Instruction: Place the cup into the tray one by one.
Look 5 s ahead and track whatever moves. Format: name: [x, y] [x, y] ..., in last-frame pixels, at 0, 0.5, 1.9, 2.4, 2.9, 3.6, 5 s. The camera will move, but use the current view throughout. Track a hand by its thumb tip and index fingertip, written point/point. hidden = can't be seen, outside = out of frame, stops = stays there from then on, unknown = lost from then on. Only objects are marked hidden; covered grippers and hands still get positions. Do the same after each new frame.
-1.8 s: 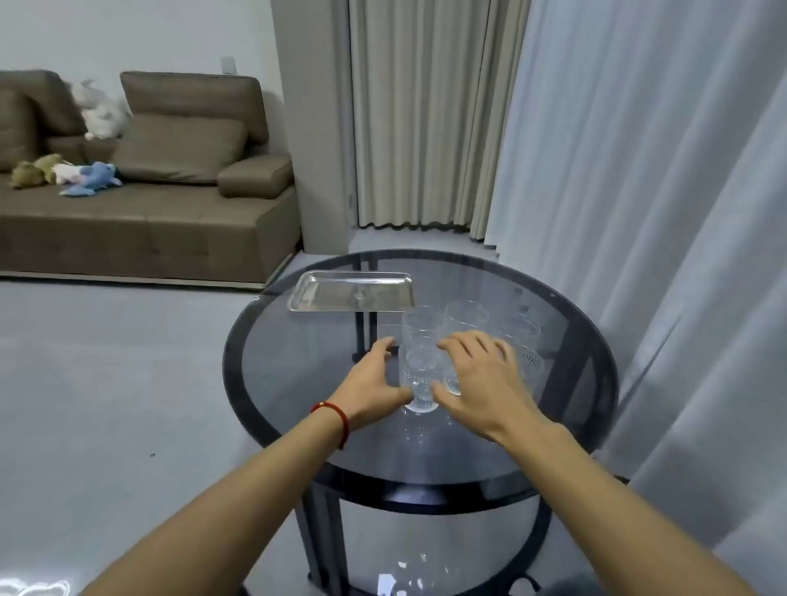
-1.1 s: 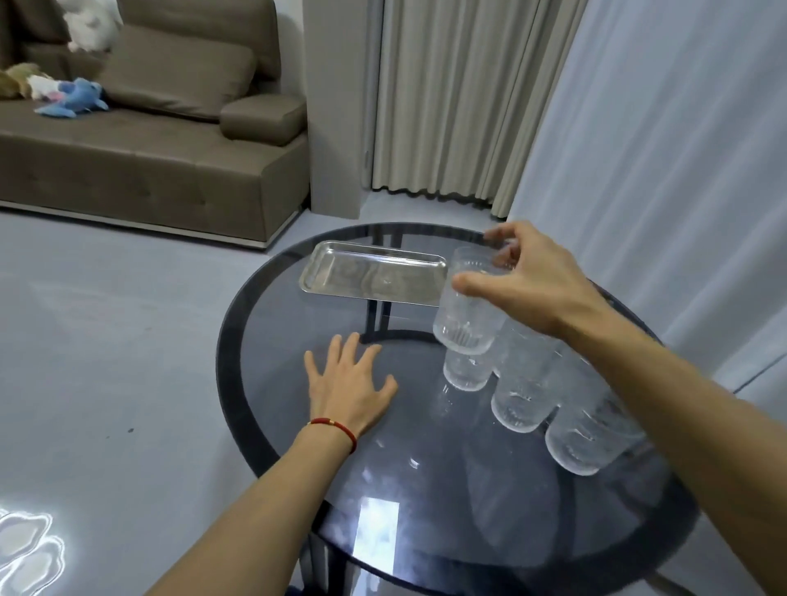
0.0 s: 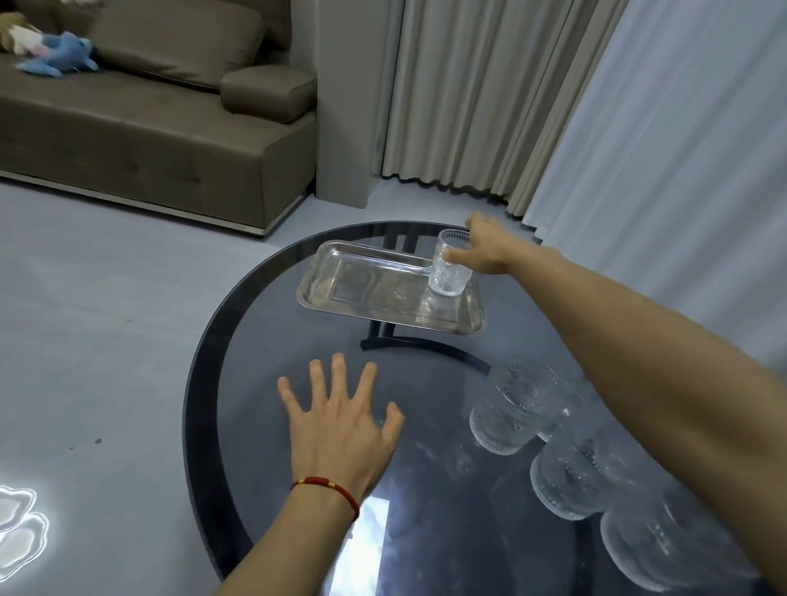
clear ribbed glass: [514, 408] [514, 408] [405, 256] stops
clear ribbed glass: [664, 541] [664, 541] [664, 541] [664, 541] [664, 541] [734, 573] [343, 249]
left hand: [390, 401]/[369, 360] [421, 436]/[402, 384] [407, 438]/[387, 392] [404, 436]/[384, 390] [485, 494]/[479, 431] [446, 496]/[431, 429] [327, 409]/[309, 375]
right hand: [444, 256]/[469, 226] [505, 428]/[494, 350] [390, 247]/[409, 228] [400, 273]/[402, 252] [623, 496]/[620, 454] outside/[773, 496] [334, 236]/[362, 218]

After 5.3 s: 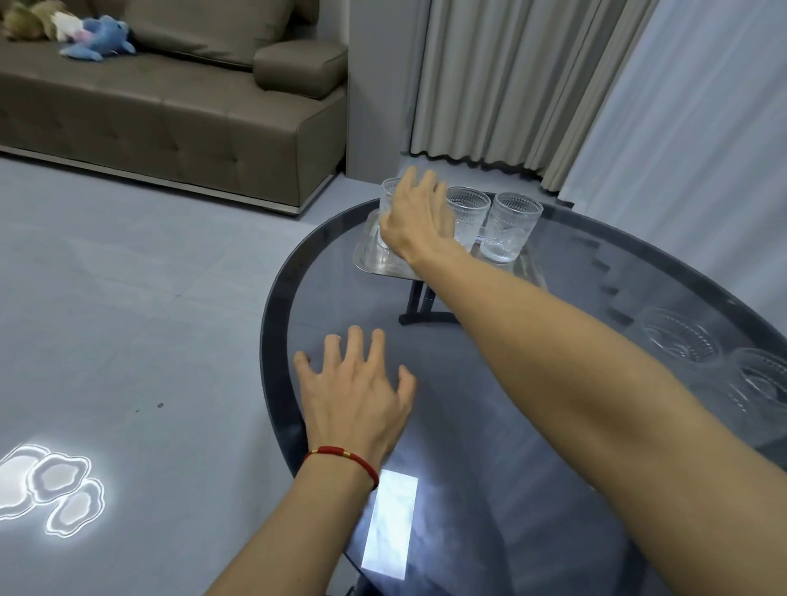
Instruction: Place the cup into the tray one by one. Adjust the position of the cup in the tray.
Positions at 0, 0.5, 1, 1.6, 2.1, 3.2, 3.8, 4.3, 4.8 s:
clear ribbed glass: [393, 211] [449, 240] stops
clear ribbed glass: [676, 434] [676, 434] [676, 434] [522, 356] [456, 234] [480, 290] stops
clear ribbed glass: [670, 348] [670, 348] [670, 348] [670, 348] [670, 348] hidden [695, 307] [553, 301] [640, 351]
rectangular metal tray: [445, 251] [445, 251] [445, 251] [445, 251] [445, 251] [496, 289] [550, 322] [608, 358] [608, 358]
left hand: [398, 364]/[374, 339] [538, 406]/[514, 352] [644, 505]/[631, 392] [561, 372]/[489, 312] [470, 250]/[418, 215] [486, 332]/[476, 308] [482, 355]/[461, 344] [477, 360]/[464, 349] [483, 361]/[471, 339]
right hand: [394, 209]/[410, 185] [543, 364]/[542, 345] [663, 439]/[743, 386] [562, 417]/[561, 375] [533, 398]/[520, 372] [637, 374]/[662, 321] [585, 290]/[628, 230] [475, 288]/[513, 242] [594, 329]/[601, 302]

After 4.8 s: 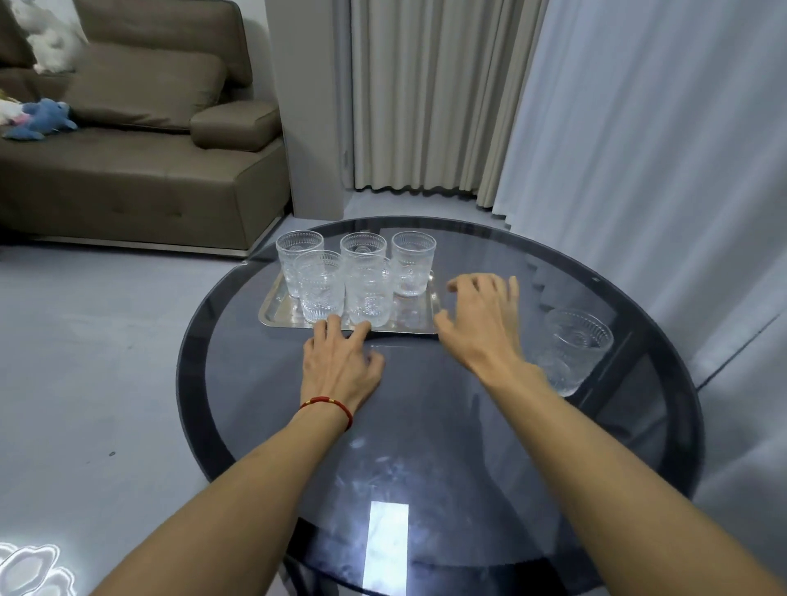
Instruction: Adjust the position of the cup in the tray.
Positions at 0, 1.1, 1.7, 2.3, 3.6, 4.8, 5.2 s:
clear ribbed glass: [412, 263] [412, 263] [412, 263] [440, 284] stops
clear ribbed glass: [363, 254] [363, 254] [363, 254] [363, 254] [363, 254] [381, 282] [390, 281]
clear ribbed glass: [571, 350] [426, 287] [434, 318] [441, 337] stops
left hand: [371, 351]/[364, 335] [386, 355]/[369, 338] [389, 370]/[372, 355] [391, 379]/[377, 371] [381, 379]/[373, 374] [372, 381]/[366, 373] [372, 382]/[367, 376]
right hand: [445, 310]/[454, 289] [408, 286]/[441, 239] [413, 325]/[445, 270] [474, 279]/[448, 281] [468, 274]/[448, 273] [420, 268]/[394, 274] [405, 257]/[393, 263]

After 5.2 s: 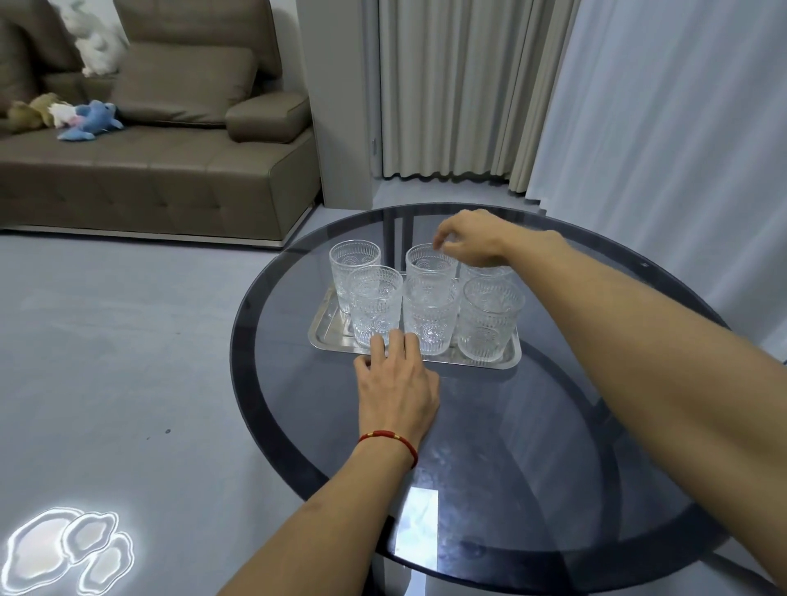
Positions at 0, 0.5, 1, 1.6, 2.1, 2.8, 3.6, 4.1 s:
clear ribbed glass: [484, 278] [484, 278] [484, 278] [484, 278] [484, 278] [484, 278] [484, 278] [469, 229]
clear ribbed glass: [432, 268] [433, 268] [434, 271] [434, 271] [434, 271] [434, 271] [434, 271] [428, 226]
clear ribbed glass: [354, 270] [354, 270] [354, 270] [351, 268] [381, 262] [379, 260] [388, 256] [388, 221]
clear ribbed glass: [376, 305] [376, 305] [376, 305] [376, 305] [376, 305] [376, 305] [376, 305] [382, 251]
clear ribbed glass: [432, 316] [432, 316] [432, 316] [432, 316] [432, 316] [432, 316] [432, 316] [425, 258]
clear ribbed glass: [489, 320] [489, 320] [489, 320] [489, 320] [489, 320] [489, 320] [489, 320] [472, 259]
rectangular metal tray: [414, 329] [414, 329] [414, 329] [414, 329] [414, 329] [414, 329] [416, 320] [410, 267]
left hand: [415, 368]/[410, 362] [415, 367]/[409, 361] [415, 367]/[410, 361] [413, 372]/[412, 361] [416, 371]/[414, 361] [415, 370]/[412, 360] [408, 361]/[405, 361] [408, 305]/[401, 306]
right hand: [445, 243]/[432, 249] [411, 268]/[418, 246] [442, 236]/[442, 237] [343, 268]/[356, 237] [374, 239]/[372, 239] [386, 263]/[380, 256] [481, 349]/[501, 342] [461, 289]/[481, 286]

